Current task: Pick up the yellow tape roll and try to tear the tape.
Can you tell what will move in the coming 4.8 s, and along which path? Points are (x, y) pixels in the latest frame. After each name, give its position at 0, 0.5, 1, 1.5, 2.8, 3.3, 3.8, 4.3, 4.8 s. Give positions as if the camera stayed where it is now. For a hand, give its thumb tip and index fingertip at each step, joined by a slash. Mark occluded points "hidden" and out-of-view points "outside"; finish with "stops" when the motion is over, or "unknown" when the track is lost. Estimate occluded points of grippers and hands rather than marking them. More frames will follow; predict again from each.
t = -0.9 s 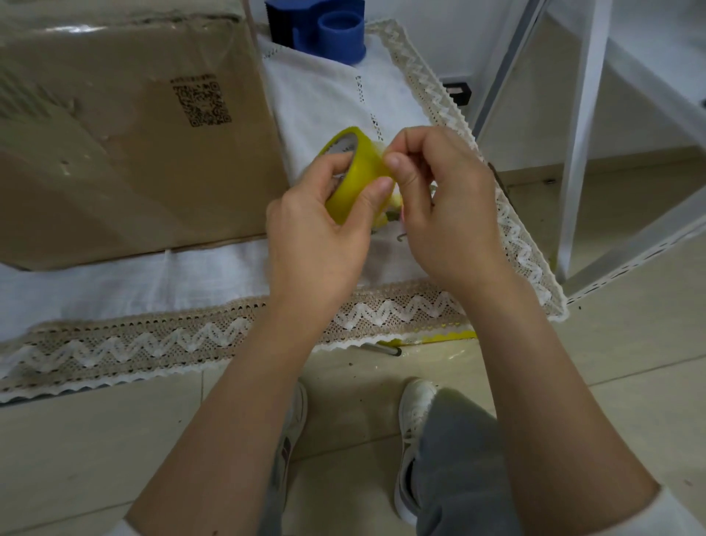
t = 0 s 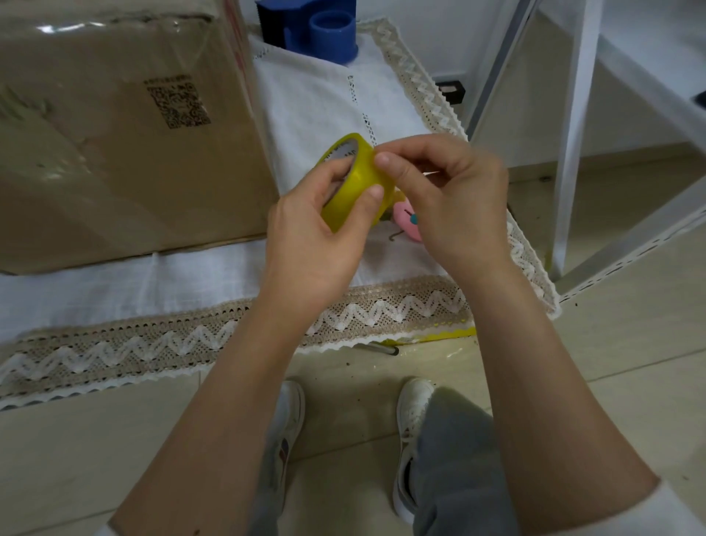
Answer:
yellow tape roll: (355, 180) (349, 179) (357, 197) (351, 189) (348, 180) (353, 186) (356, 187) stops
left hand: (374, 188)/(368, 162) (374, 172)/(351, 126) (358, 153)/(363, 154) (334, 133)/(345, 142) (358, 170)/(339, 111) (351, 168)/(367, 150) (354, 163)/(365, 152) (367, 185)/(358, 137) (371, 191)/(361, 138)
right hand: (383, 157)/(380, 154) (382, 153)/(377, 152) (364, 165)/(368, 105) (375, 152)/(413, 141) (367, 164)/(369, 149) (369, 159)/(372, 138) (380, 158)/(378, 157) (375, 158)/(368, 146) (370, 155)/(368, 153)

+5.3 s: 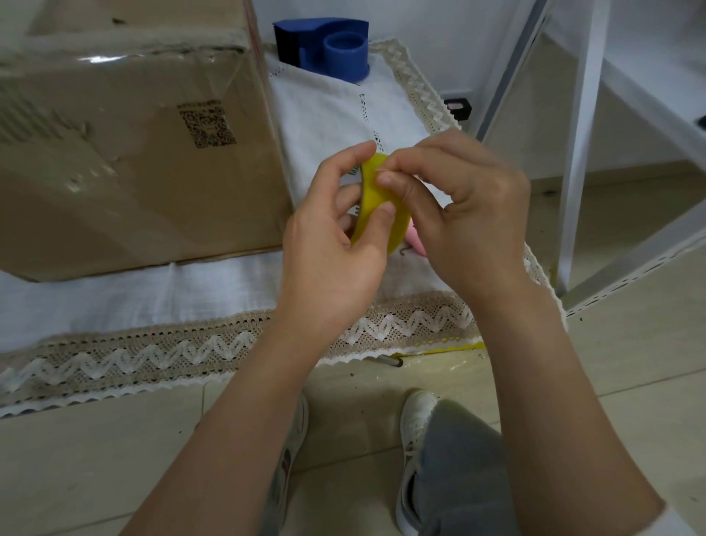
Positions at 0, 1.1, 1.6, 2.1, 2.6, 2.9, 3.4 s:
yellow tape roll: (378, 199) (412, 120) (322, 132) (326, 142) stops
small pink box cutter: (415, 238) (415, 238) (415, 238) (415, 238) (412, 190) (402, 124) (379, 135)
left hand: (390, 205)/(378, 146) (381, 226)/(366, 180) (363, 238)/(356, 198) (370, 239)/(364, 196) (382, 252)/(379, 204) stops
right hand: (391, 164)/(388, 166) (412, 112)/(418, 106) (320, 148)/(323, 128) (369, 198)/(392, 166) (395, 197)/(403, 193) (397, 120)/(395, 115) (390, 137)/(386, 126)

